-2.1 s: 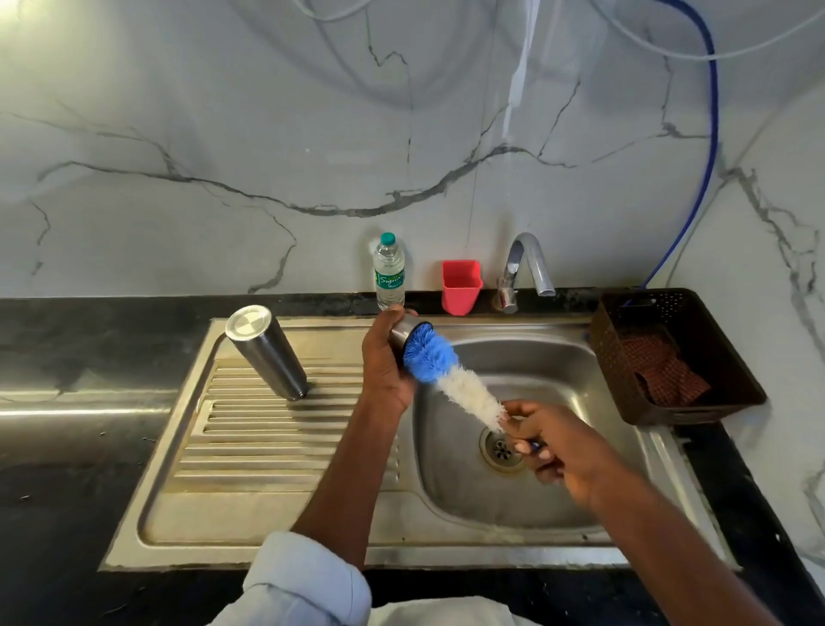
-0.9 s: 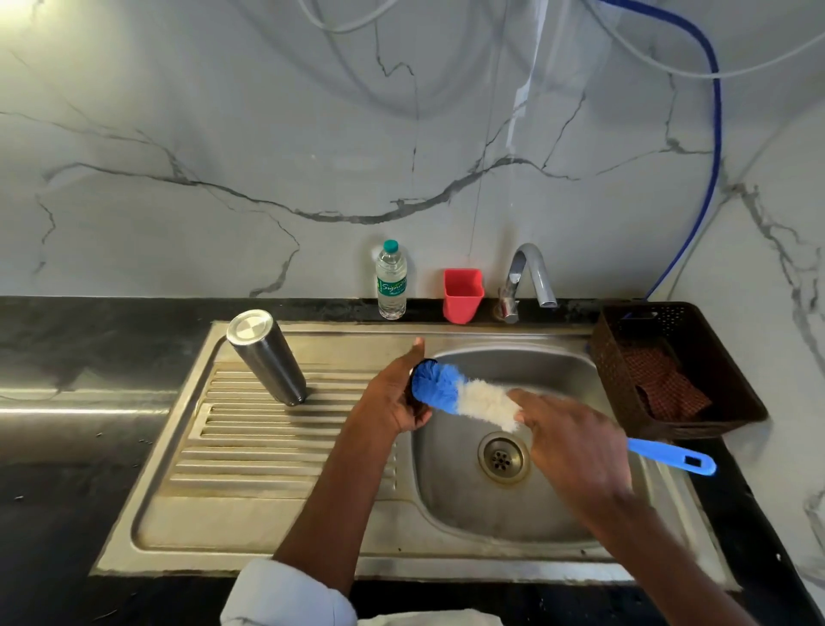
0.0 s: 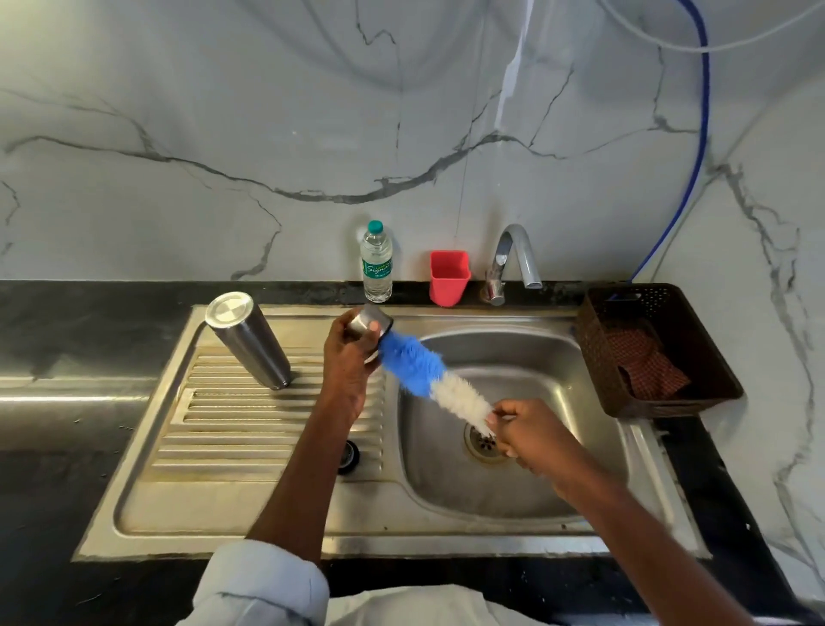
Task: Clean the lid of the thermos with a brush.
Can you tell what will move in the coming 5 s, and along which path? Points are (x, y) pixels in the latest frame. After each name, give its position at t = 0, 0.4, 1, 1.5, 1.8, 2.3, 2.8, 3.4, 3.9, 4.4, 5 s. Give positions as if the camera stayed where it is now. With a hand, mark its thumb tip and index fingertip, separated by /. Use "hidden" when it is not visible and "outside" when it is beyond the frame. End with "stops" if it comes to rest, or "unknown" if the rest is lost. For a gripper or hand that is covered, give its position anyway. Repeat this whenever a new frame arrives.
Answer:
blue and white bottle brush: (464, 401) (473, 385) (481, 367) (482, 346) (482, 382) (458, 367) (444, 370) (432, 363) (450, 346) (449, 351) (455, 351)
steel thermos cup lid: (371, 325) (381, 350) (446, 368) (456, 363) (403, 336) (393, 339) (388, 341) (385, 331) (417, 342) (403, 336) (412, 339)
left hand: (383, 334)/(369, 319) (386, 350)/(382, 320) (428, 365)/(431, 345) (446, 358)/(452, 354) (388, 327)/(406, 329) (373, 309)/(412, 320) (370, 314)/(414, 325) (363, 300)/(403, 304) (411, 331)/(427, 328) (411, 337)/(420, 332) (415, 348)/(421, 332)
right hand: (490, 416)/(481, 424) (496, 408)/(495, 392) (485, 371)/(483, 375) (488, 368)/(489, 367) (495, 415)/(500, 366) (488, 403)/(472, 341) (480, 414)/(458, 348) (467, 408)/(445, 342) (484, 382)/(467, 324) (483, 388)/(467, 331) (487, 386)/(466, 332)

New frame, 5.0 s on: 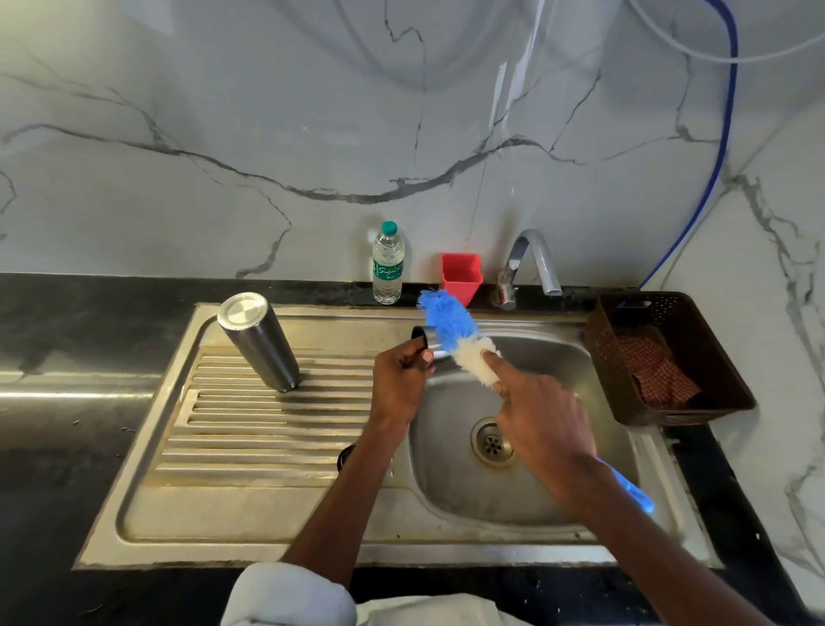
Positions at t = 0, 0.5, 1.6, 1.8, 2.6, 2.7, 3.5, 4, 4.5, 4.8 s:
blue and white bottle brush: (477, 359) (466, 357) (454, 363) (453, 355) (459, 328) (463, 333) (488, 350) (475, 368) (458, 386) (462, 395)
steel thermos cup lid: (429, 345) (420, 336) (415, 352) (411, 344) (424, 331) (421, 333) (436, 345) (409, 327) (426, 323) (408, 336)
left hand: (432, 354)/(439, 337) (420, 363)/(433, 344) (427, 355)/(433, 338) (408, 348)/(421, 337) (405, 308)/(432, 333) (407, 311)/(430, 330) (425, 325)/(434, 346) (393, 328)/(409, 321) (421, 330)/(439, 331) (402, 333)/(423, 337)
right hand: (510, 395)/(489, 340) (502, 395)/(482, 337) (487, 399)/(471, 336) (484, 391)/(471, 330) (489, 368)/(476, 307) (495, 363)/(477, 309) (524, 366)/(501, 333) (489, 385)/(475, 363) (466, 409)/(480, 404) (473, 416)/(476, 410)

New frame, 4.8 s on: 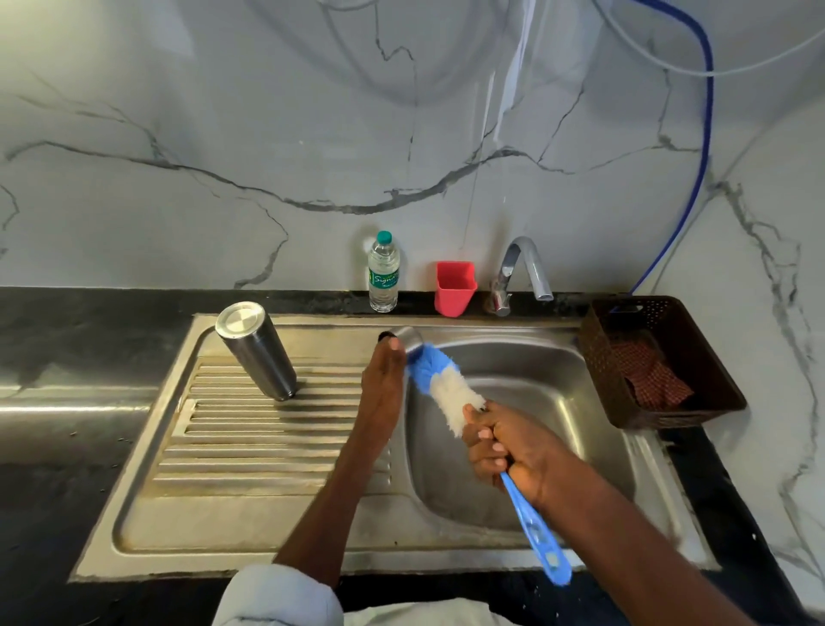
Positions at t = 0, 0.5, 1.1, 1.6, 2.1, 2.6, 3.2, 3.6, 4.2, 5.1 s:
blue and white bottle brush: (456, 399) (458, 373) (475, 353) (463, 351) (460, 348) (442, 377) (451, 374) (445, 362) (413, 383) (398, 413)
steel thermos cup lid: (404, 342) (399, 343) (419, 349) (417, 337) (404, 350) (412, 317) (386, 332) (393, 349) (370, 369) (306, 405)
left hand: (397, 339)/(418, 343) (381, 311)/(417, 313) (376, 312)/(426, 328) (393, 311)/(414, 317) (372, 315)/(416, 326) (407, 329)/(420, 336) (365, 318)/(402, 318) (371, 316)/(405, 319) (357, 348)/(377, 358) (332, 403)/(295, 398)
right hand: (468, 419)/(470, 413) (476, 398)/(470, 355) (497, 373)/(480, 347) (486, 388)/(477, 334) (483, 361)/(468, 326) (453, 396)/(462, 393) (467, 400)/(461, 374) (471, 396)/(455, 352) (439, 421)/(428, 369) (411, 419)/(400, 411)

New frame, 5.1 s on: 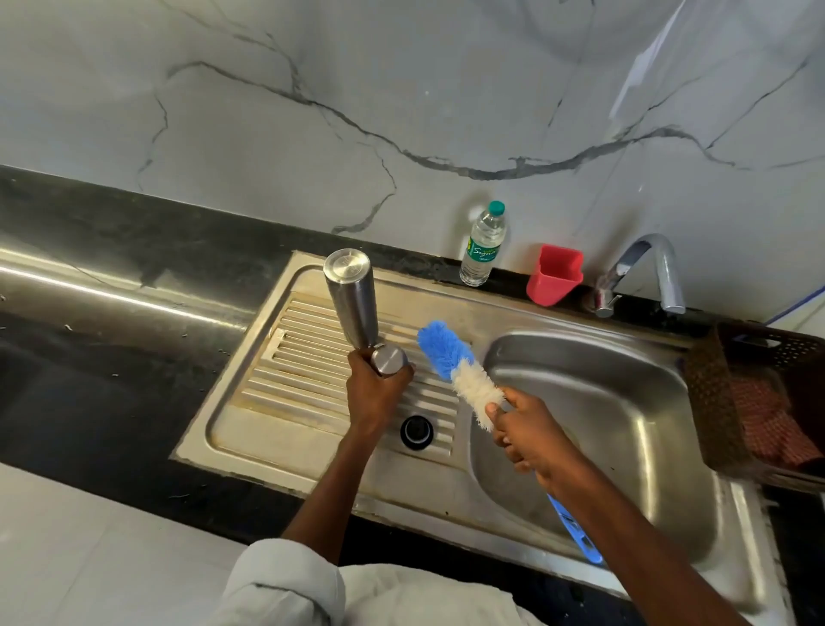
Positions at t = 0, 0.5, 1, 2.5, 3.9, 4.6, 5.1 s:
blue and white bottle brush: (480, 392) (486, 389) (504, 403) (584, 380) (587, 374) (575, 376) (601, 376)
steel thermos cup lid: (388, 361) (403, 354) (410, 358) stops
black thermos stopper: (416, 432) (416, 432) (418, 428) (519, 336) (522, 331) (506, 339) (532, 353)
left hand: (412, 366)/(377, 352) (423, 360)/(391, 353) (439, 440)/(421, 416) (518, 335)/(513, 330) (525, 344)/(514, 328) (513, 359)/(521, 333) (524, 372)/(531, 340)
right hand: (492, 403)/(481, 391) (499, 400)/(491, 388) (517, 416)/(508, 405) (598, 417)/(602, 370) (604, 416)/(604, 365) (610, 417)/(586, 356) (637, 402)/(610, 362)

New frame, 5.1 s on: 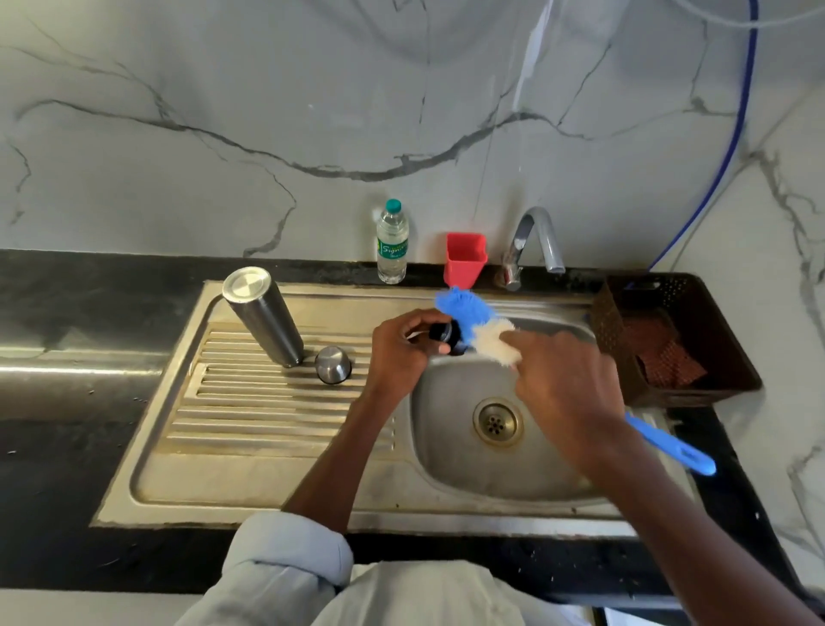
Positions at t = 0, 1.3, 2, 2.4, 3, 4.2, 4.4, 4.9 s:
blue and white bottle brush: (496, 342) (478, 360) (477, 349) (495, 350) (490, 337) (471, 335) (487, 317) (472, 352)
black thermos stopper: (445, 336) (451, 310) (450, 312) (437, 313) (433, 319) (418, 312) (440, 320) (408, 303)
left hand: (440, 354)/(440, 323) (447, 329)/(433, 308) (449, 336)/(434, 327) (441, 326)/(427, 311) (429, 337)/(417, 317) (424, 328)/(411, 298) (431, 338)/(421, 314) (414, 315)/(414, 302)
right hand: (528, 358)/(502, 327) (481, 372)/(505, 383) (480, 366)/(495, 366) (501, 366)/(502, 348) (515, 360)/(502, 319) (500, 366)/(482, 318) (508, 335)/(500, 304) (479, 375)/(479, 368)

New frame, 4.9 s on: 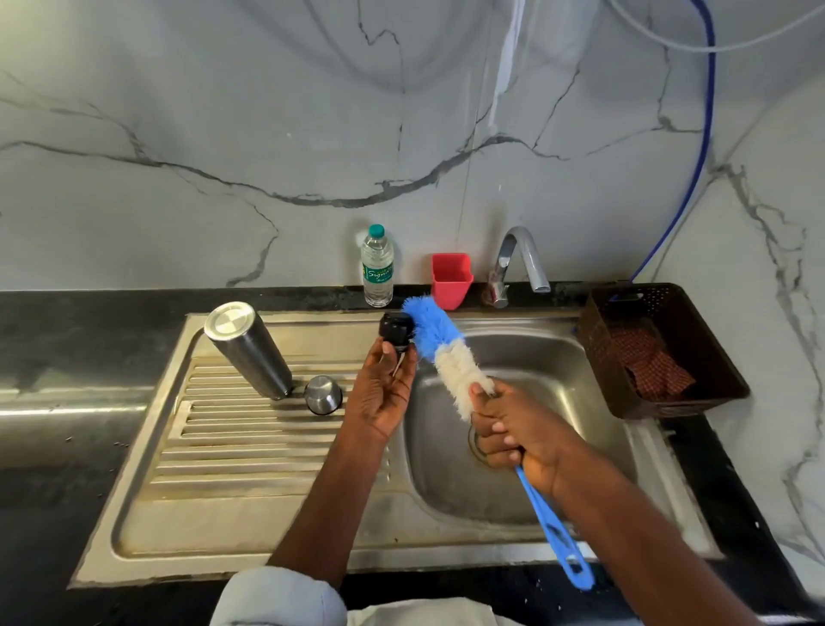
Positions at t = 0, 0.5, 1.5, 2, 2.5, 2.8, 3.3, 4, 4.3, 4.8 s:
blue and white bottle brush: (463, 377) (467, 372) (463, 382) (469, 384) (468, 360) (473, 350) (483, 348) (483, 377) stops
black thermos stopper: (396, 330) (404, 333) (403, 349) (407, 345) (408, 340) (414, 339) (427, 349) (404, 347) (417, 340) (435, 343)
left hand: (402, 343)/(402, 328) (410, 344)/(410, 332) (397, 326)/(411, 330) (413, 345)/(410, 335) (421, 350)/(405, 338) (433, 359)/(413, 328) (436, 369)/(424, 333) (405, 343)/(398, 346) (415, 341)/(422, 343) (443, 356)/(427, 338)
right hand: (472, 401)/(471, 394) (473, 388)/(478, 392) (483, 414)/(477, 365) (486, 412)/(479, 366) (495, 384)/(476, 342) (493, 366)/(487, 340) (499, 360)/(495, 342) (493, 391)/(492, 367) (487, 398)/(479, 398) (484, 390)/(477, 392)

